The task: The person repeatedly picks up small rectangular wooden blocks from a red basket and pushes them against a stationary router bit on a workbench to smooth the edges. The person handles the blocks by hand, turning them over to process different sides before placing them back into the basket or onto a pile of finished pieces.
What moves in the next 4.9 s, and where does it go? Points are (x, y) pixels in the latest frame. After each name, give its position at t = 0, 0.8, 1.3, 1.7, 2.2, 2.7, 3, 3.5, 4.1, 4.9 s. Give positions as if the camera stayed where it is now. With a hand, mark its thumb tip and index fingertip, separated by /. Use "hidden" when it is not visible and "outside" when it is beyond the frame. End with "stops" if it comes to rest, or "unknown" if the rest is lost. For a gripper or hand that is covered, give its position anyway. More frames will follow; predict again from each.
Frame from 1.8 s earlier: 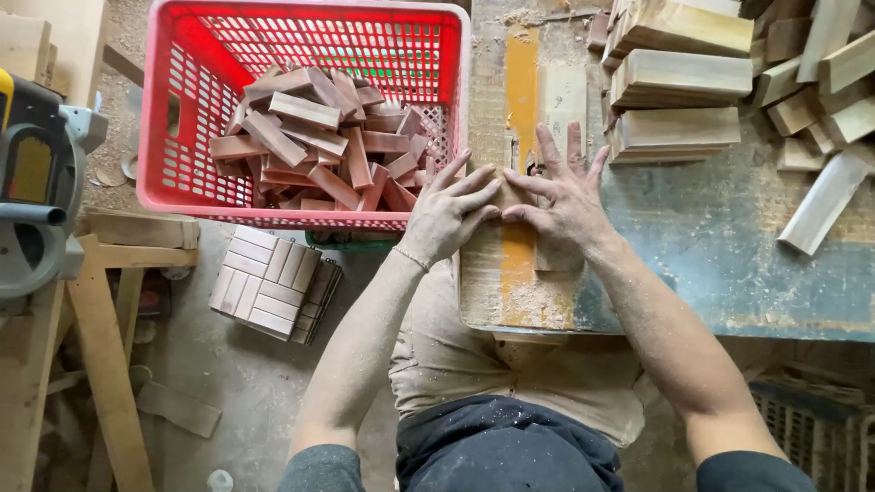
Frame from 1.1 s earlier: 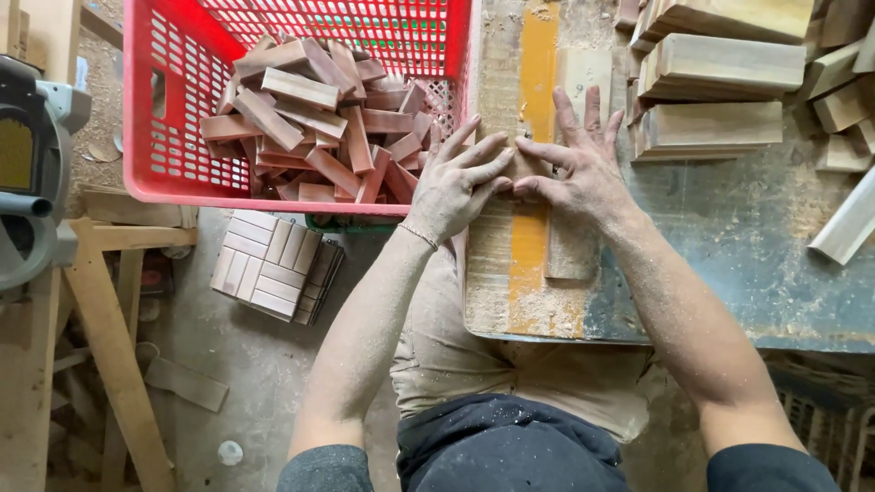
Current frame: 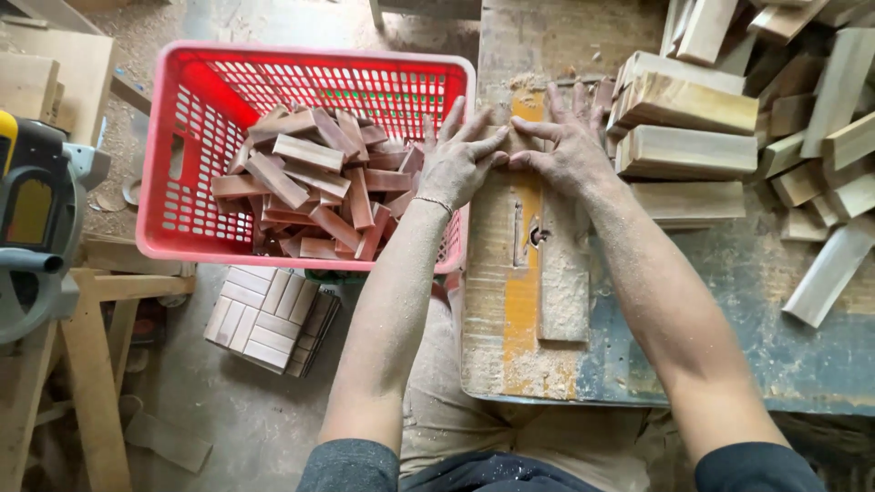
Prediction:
pale wooden block: (511, 139) (503, 190) (553, 224) (544, 224) (309, 138) (281, 162) stops
brown wooden block: (686, 200) (686, 200) (686, 200) (686, 200) (686, 200) (686, 200) (686, 200) (628, 270) (496, 307) (511, 215)
left hand: (505, 157)/(509, 132) (489, 220)/(495, 225) (464, 264)/(526, 249) (488, 306)/(495, 249) (323, 226)/(290, 213) (630, 289)/(621, 237) (669, 272)/(629, 204) (598, 326)/(567, 265) (483, 334)/(439, 290) (504, 232)/(503, 204)
right hand: (509, 159)/(513, 122) (567, 258)/(564, 193) (636, 277)/(648, 244) (639, 282)/(650, 259) (643, 309)/(644, 268) (695, 252)/(761, 225) (691, 244)/(749, 205) (647, 317)/(692, 281) (515, 340)/(529, 293) (516, 235)/(520, 200)

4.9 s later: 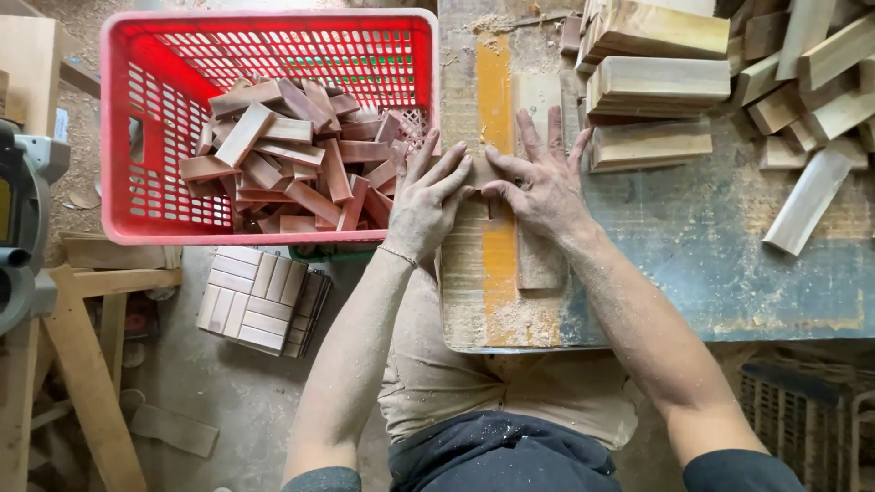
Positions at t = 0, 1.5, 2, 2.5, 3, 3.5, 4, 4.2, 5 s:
brown wooden block: (479, 169) (465, 253) (484, 189) (484, 168) (484, 120) (484, 80) (480, 129) (481, 172) (292, 130)
left hand: (473, 188)/(470, 159) (453, 262)/(409, 213) (476, 208)/(475, 178) (479, 191)/(475, 158) (478, 137)/(474, 103) (475, 93)/(472, 59) (458, 137)/(471, 133) (431, 144)/(482, 171) (388, 161)/(386, 148)
right hand: (484, 189)/(486, 153) (479, 288)/(487, 243) (481, 218)/(485, 177) (482, 196)/(485, 155) (481, 142)/(486, 101) (477, 95)/(481, 53) (514, 116)/(502, 111) (531, 144)/(527, 173) (636, 188)/(632, 163)

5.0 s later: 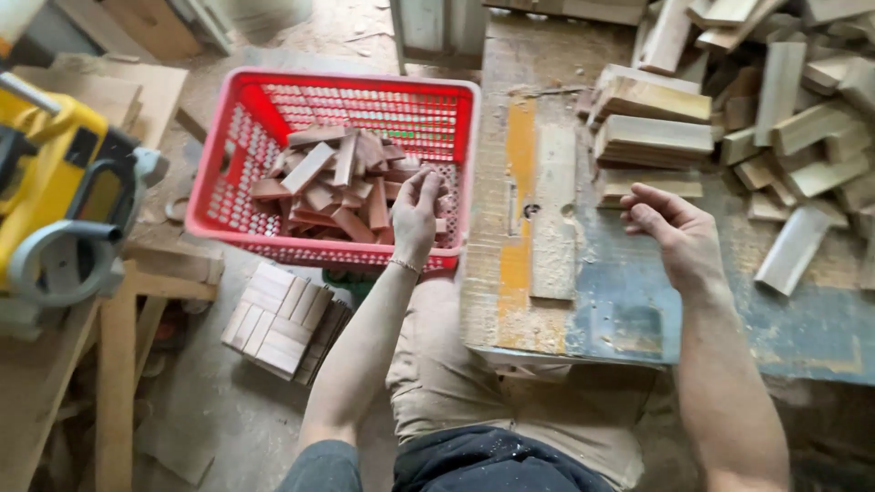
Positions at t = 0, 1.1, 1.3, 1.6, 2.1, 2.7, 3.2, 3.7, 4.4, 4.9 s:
streaked wooden block: (651, 183) (490, 253) (485, 270) (490, 266) (503, 218) (510, 171) (518, 127) (485, 216) (504, 236) (506, 204)
left hand: (432, 178)/(432, 169) (458, 263)/(438, 239) (459, 283)/(439, 257) (487, 283)/(468, 246) (499, 230)/(500, 204) (502, 184)/(505, 158) (505, 136)/(505, 120) (485, 210)/(455, 172) (498, 252)/(495, 221) (503, 223)/(498, 193)
right hand: (635, 210)/(633, 190) (523, 283)/(531, 242) (516, 288)/(516, 256) (505, 284)/(510, 249) (507, 231)/(511, 202) (511, 185)/(516, 154) (517, 141)/(530, 108) (504, 259)/(522, 201) (506, 256)/(510, 220) (511, 222)/(510, 187)

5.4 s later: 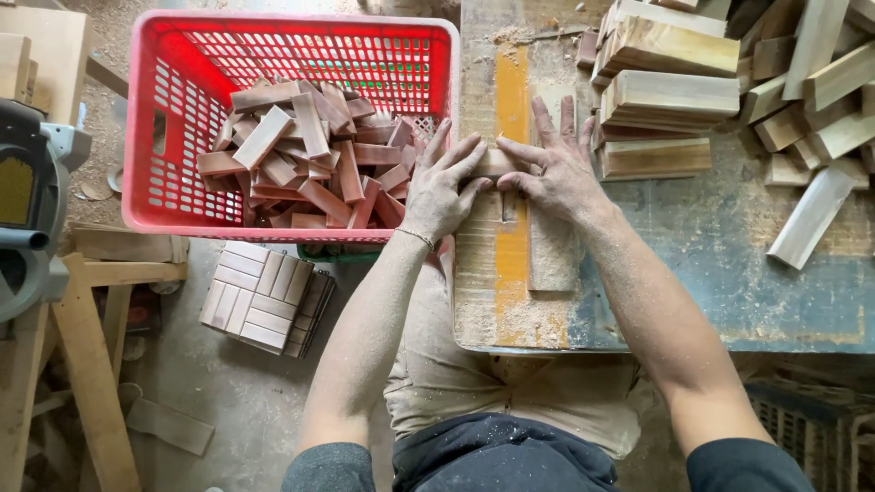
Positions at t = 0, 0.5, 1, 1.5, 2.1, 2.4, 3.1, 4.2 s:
streaked wooden block: (492, 161) (494, 98) (511, 135) (319, 112) (270, 120) stops
tan wooden block: (656, 156) (656, 156) (656, 156) (656, 156) (651, 157) (692, 154) (474, 260) (502, 187)
left hand: (488, 182)/(484, 146) (488, 116)/(483, 81) (422, 76)/(490, 114) (298, 164)/(305, 160) (624, 204)/(592, 139) (650, 216)/(637, 140) (429, 251)/(419, 247) (494, 202)/(497, 173)
right hand: (499, 183)/(499, 139) (496, 116)/(506, 69) (570, 125)/(565, 96) (610, 186)/(607, 149) (667, 192)/(709, 150) (697, 208)/(767, 165) (517, 267)/(523, 244) (511, 205)/(508, 173)

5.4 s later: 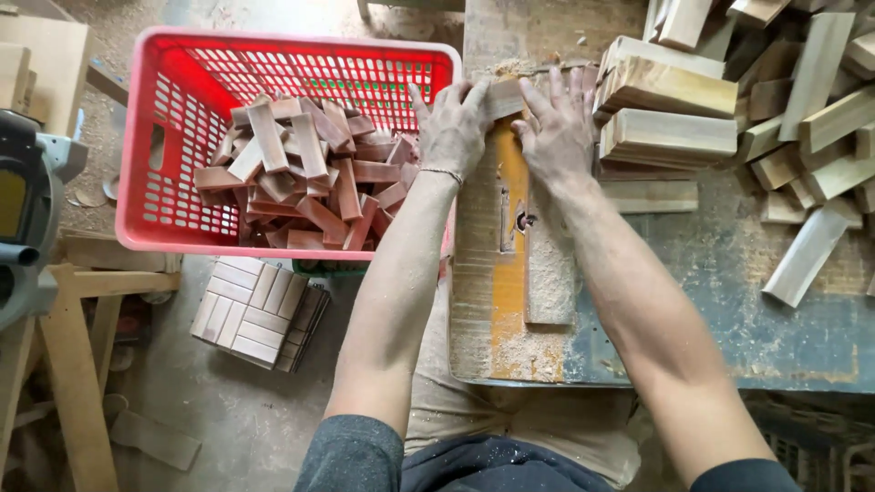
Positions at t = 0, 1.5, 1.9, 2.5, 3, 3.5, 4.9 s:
tan wooden block: (502, 98) (497, 233) (500, 212) (499, 159) (517, 136) (560, 285) (513, 233)
left hand: (472, 117)/(488, 77) (491, 242)/(489, 214) (490, 221)/(490, 195) (492, 170)/(493, 142) (498, 136)/(499, 127) (527, 236)/(523, 255) (501, 227)/(494, 186)
right hand: (519, 122)/(522, 76) (497, 243)/(497, 204) (505, 226)/(499, 187) (500, 175)/(499, 138) (539, 155)/(544, 103) (579, 227)/(584, 224) (497, 275)/(507, 238)

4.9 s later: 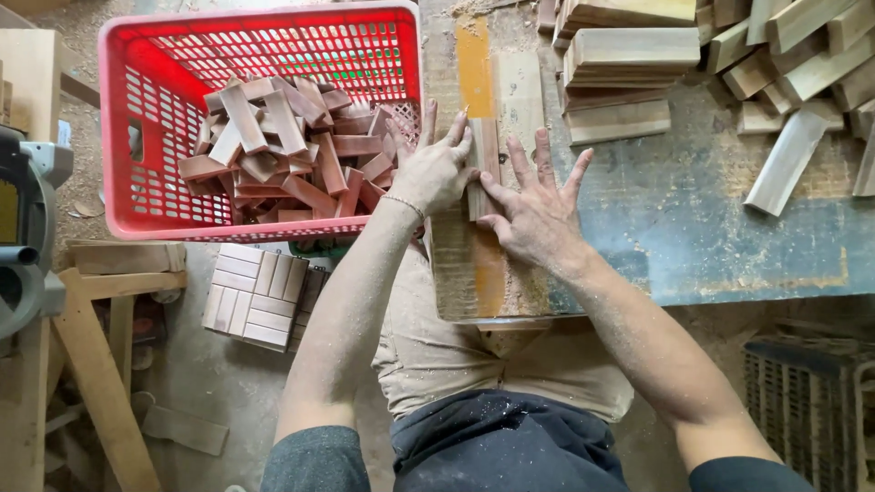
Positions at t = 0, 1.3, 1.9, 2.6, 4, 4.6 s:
tan wooden block: (483, 167) (473, 130) (419, 203) (349, 173) (296, 127) (296, 127)
light wooden block: (618, 122) (618, 122) (618, 122) (618, 122) (597, 139) (534, 199)
left hand: (479, 172)/(468, 133) (465, 129)/(469, 146) (390, 199)/(384, 174) (309, 174)/(306, 193) (552, 163)/(548, 107) (484, 196)/(463, 159)
right hand: (478, 218)/(485, 181) (520, 137)/(546, 55) (487, 239)/(486, 219) (547, 197)/(556, 142) (611, 161)/(652, 124) (561, 214)/(578, 179)

